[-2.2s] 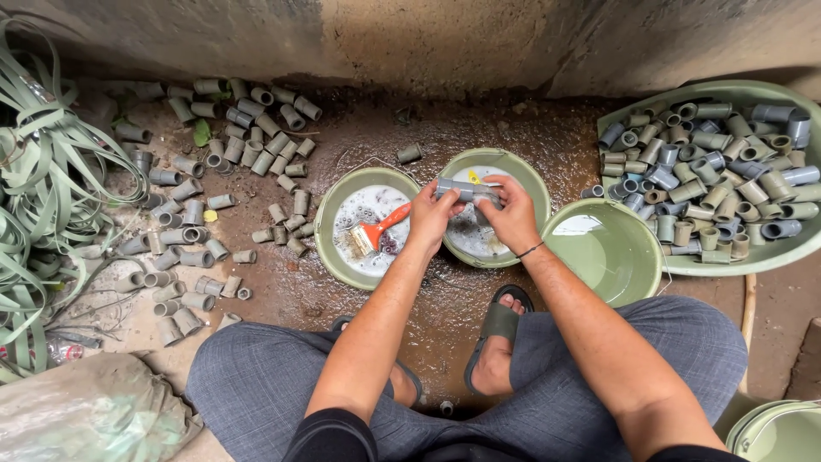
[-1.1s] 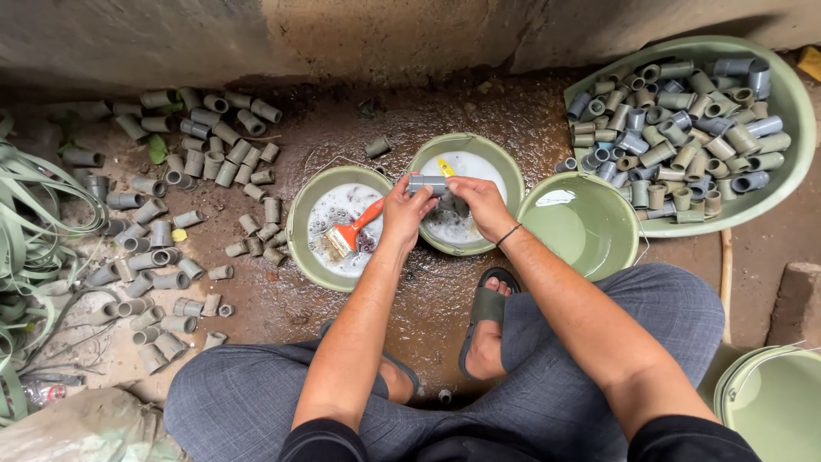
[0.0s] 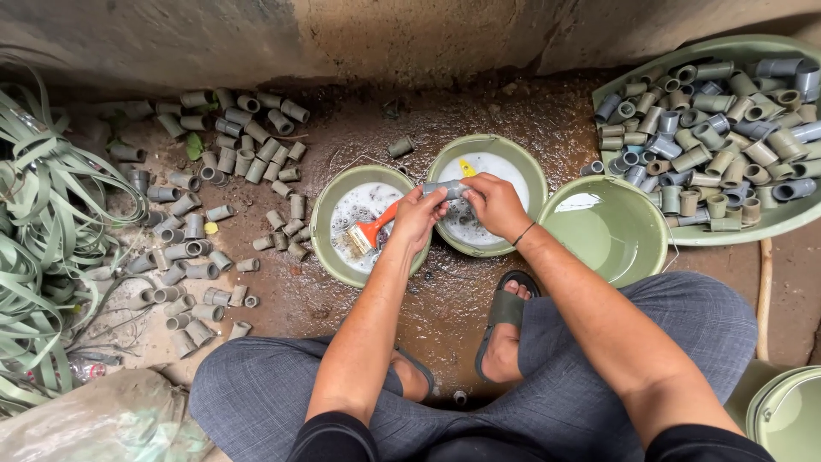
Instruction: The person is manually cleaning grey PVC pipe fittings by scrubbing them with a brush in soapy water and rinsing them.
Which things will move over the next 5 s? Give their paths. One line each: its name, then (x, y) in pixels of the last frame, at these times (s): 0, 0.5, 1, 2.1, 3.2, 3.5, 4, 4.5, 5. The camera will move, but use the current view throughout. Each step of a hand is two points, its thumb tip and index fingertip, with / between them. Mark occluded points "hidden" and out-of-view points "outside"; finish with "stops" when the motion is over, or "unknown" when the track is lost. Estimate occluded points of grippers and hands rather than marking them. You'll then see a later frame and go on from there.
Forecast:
grey PVC pipe fitting: (444, 191) (444, 192) (450, 187) (462, 175) (452, 183) (460, 185) (453, 175) (462, 185) (455, 183)
grey scrubbing pad: (467, 200) (469, 188) (481, 195) (488, 188) (482, 186) (486, 193) (486, 178) (485, 195) (484, 193)
left hand: (445, 189)/(440, 188) (427, 180)/(440, 175) (458, 201)/(449, 161) (476, 197)/(438, 141) (433, 169)/(449, 181) (466, 199)/(459, 171) (421, 162)/(455, 184) (458, 200)/(466, 178) (451, 186)/(448, 170)
right hand: (465, 190)/(457, 183) (468, 185)/(462, 175) (474, 184)/(468, 176) (476, 167)/(480, 155) (467, 171)/(465, 163) (475, 165)/(467, 175) (465, 170)/(469, 158) (478, 164)/(469, 176) (469, 168)/(465, 170)

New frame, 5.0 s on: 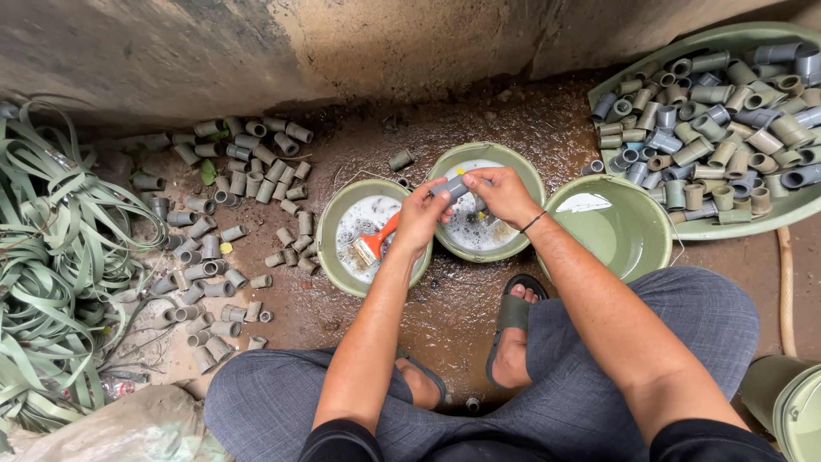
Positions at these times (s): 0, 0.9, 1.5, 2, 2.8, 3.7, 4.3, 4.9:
grey PVC pipe fitting: (450, 190) (457, 188) (462, 196) (452, 183) (457, 199) (444, 177) (451, 185) (435, 184)
grey scrubbing pad: (478, 198) (483, 196) (489, 200) (480, 196) (481, 201) (473, 182) (494, 183) (449, 174)
left hand: (446, 193)/(444, 178) (457, 207)/(451, 174) (459, 219)/(467, 188) (444, 180)/(446, 184) (456, 213)/(459, 187) (441, 194)/(426, 170) (448, 206)/(436, 169) (440, 196)/(430, 171)
right hand: (462, 174)/(459, 176) (468, 166)/(466, 175) (473, 175)/(470, 182) (465, 176)/(462, 175) (465, 184)/(463, 186) (463, 161)/(460, 165) (483, 154)/(479, 162) (446, 192)/(442, 171)

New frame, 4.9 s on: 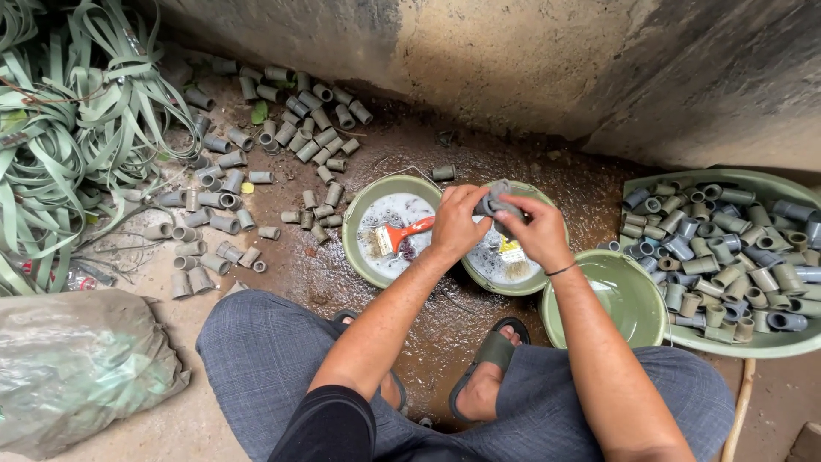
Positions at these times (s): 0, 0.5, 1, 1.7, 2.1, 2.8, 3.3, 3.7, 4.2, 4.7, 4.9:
grey PVC pipe fitting: (488, 204) (484, 212) (481, 219) (484, 216) (488, 224) (472, 221) (487, 218) (482, 219) (487, 210) (492, 221) (495, 215)
grey scrubbing pad: (505, 200) (501, 210) (496, 227) (490, 228) (497, 242) (489, 230) (499, 233) (494, 227) (526, 214) (508, 213) (517, 210)
left hand: (486, 217)/(487, 191) (487, 228)/(490, 199) (488, 237)/(495, 209) (482, 213)/(490, 203) (485, 218)/(496, 219) (475, 198)/(486, 198) (503, 216)/(501, 182) (481, 197)/(479, 184) (483, 198)/(483, 177) (484, 210)/(490, 206) (482, 200)/(486, 196)
right hand: (496, 215)/(500, 195) (502, 220)/(496, 211) (498, 222)/(490, 217) (496, 213)/(495, 204) (500, 219)/(492, 225) (490, 218)/(483, 212) (503, 215)/(496, 208) (493, 212)/(487, 207) (529, 204)/(522, 191) (504, 199)/(506, 213) (516, 186)/(506, 199)

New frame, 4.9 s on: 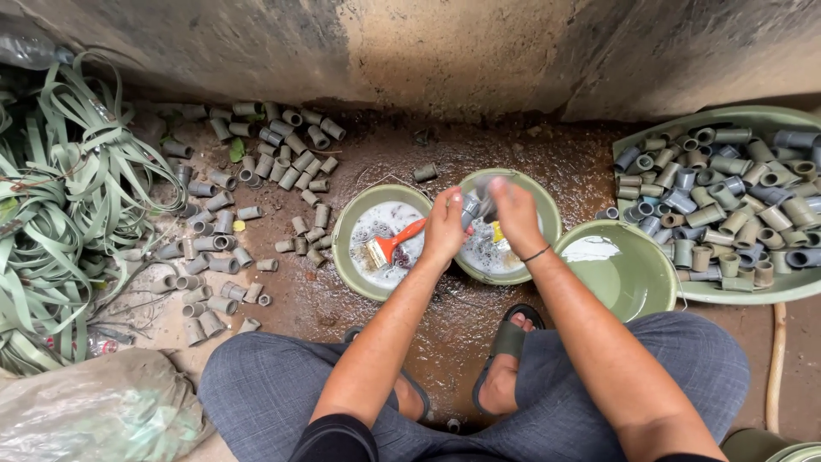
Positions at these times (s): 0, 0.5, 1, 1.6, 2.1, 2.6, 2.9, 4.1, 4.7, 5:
grey PVC pipe fitting: (470, 208) (475, 205) (470, 211) (484, 210) (482, 220) (486, 211) (490, 210) (487, 213) (484, 217) (476, 207)
grey scrubbing pad: (489, 199) (495, 189) (477, 196) (498, 192) (487, 202) (501, 191) (505, 191) (504, 190) (493, 194) (504, 193)
left hand: (454, 195)/(459, 190) (471, 195)/(477, 207) (482, 208)/(479, 213) (494, 220)/(485, 193) (489, 232)/(486, 209) (491, 217)/(484, 204) (487, 213)/(481, 208) (492, 229)/(475, 198) (490, 228)/(486, 204) (476, 221)/(472, 193)
right hand: (481, 177)/(476, 189) (484, 183)/(490, 194) (488, 187)/(469, 182) (500, 174)/(495, 185) (485, 180)/(479, 192) (497, 173)/(494, 188) (500, 173)/(496, 185) (508, 168)/(494, 190) (490, 172)/(485, 188) (523, 159)/(501, 172)

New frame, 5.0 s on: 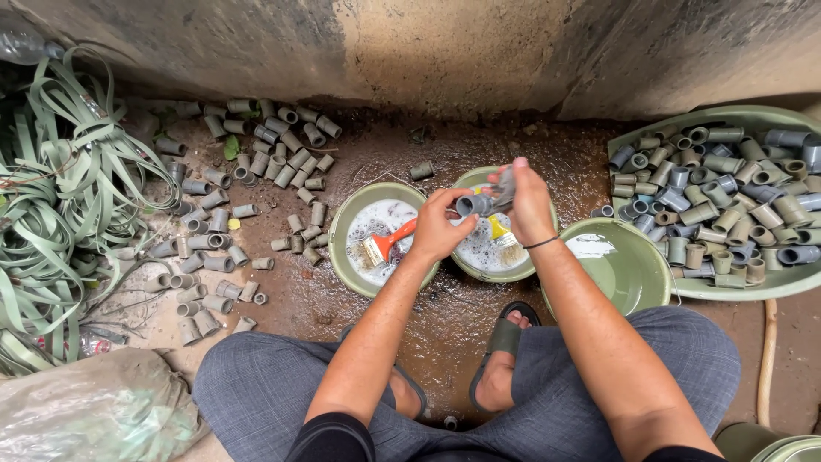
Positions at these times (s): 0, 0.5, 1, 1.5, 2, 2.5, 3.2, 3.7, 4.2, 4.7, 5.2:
grey PVC pipe fitting: (473, 205) (462, 199) (457, 203) (462, 197) (454, 200) (453, 197) (454, 218) (450, 223) (517, 205) (593, 275) (607, 265)
grey scrubbing pad: (502, 191) (489, 186) (471, 197) (477, 194) (499, 204) (469, 200) (504, 221) (484, 228) (506, 222) (531, 215) (531, 215)
left hand: (474, 219)/(469, 191) (465, 210)/(465, 183) (460, 211)/(459, 186) (466, 207)/(464, 182) (471, 200)/(462, 183) (457, 206)/(457, 183) (444, 197)/(449, 210) (441, 203)/(437, 209) (503, 189)/(519, 204) (608, 280)/(606, 267) (598, 244)/(604, 261)
right hand: (520, 157)/(499, 170) (475, 179)/(484, 168) (464, 194)/(464, 186) (471, 191)/(471, 181) (488, 202)/(492, 188) (466, 210)/(459, 193) (506, 227)/(499, 218) (482, 205)/(478, 213) (516, 226)/(502, 188) (582, 290)/(586, 278) (613, 272)/(624, 252)

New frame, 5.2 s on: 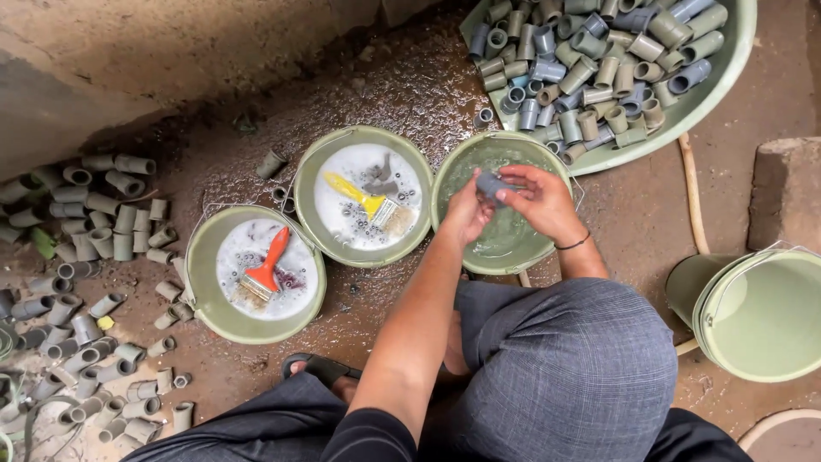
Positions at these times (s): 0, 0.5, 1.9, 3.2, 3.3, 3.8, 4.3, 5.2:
grey PVC pipe fitting: (491, 187) (478, 208) (484, 196) (485, 197) (495, 189) (508, 180) (477, 203) (523, 175)
left hand: (476, 166)/(490, 181) (467, 186)/(472, 196) (490, 208)/(491, 187) (464, 189)/(465, 201) (461, 187)/(469, 198) (483, 169)/(493, 180) (464, 196)/(472, 197) (491, 209)/(490, 185)
right hand: (498, 195)/(500, 168) (508, 172)/(505, 176) (513, 174)/(510, 168) (480, 194)/(486, 188) (478, 201)/(483, 185) (497, 195)/(518, 163) (475, 219)/(474, 196) (506, 186)/(528, 158)

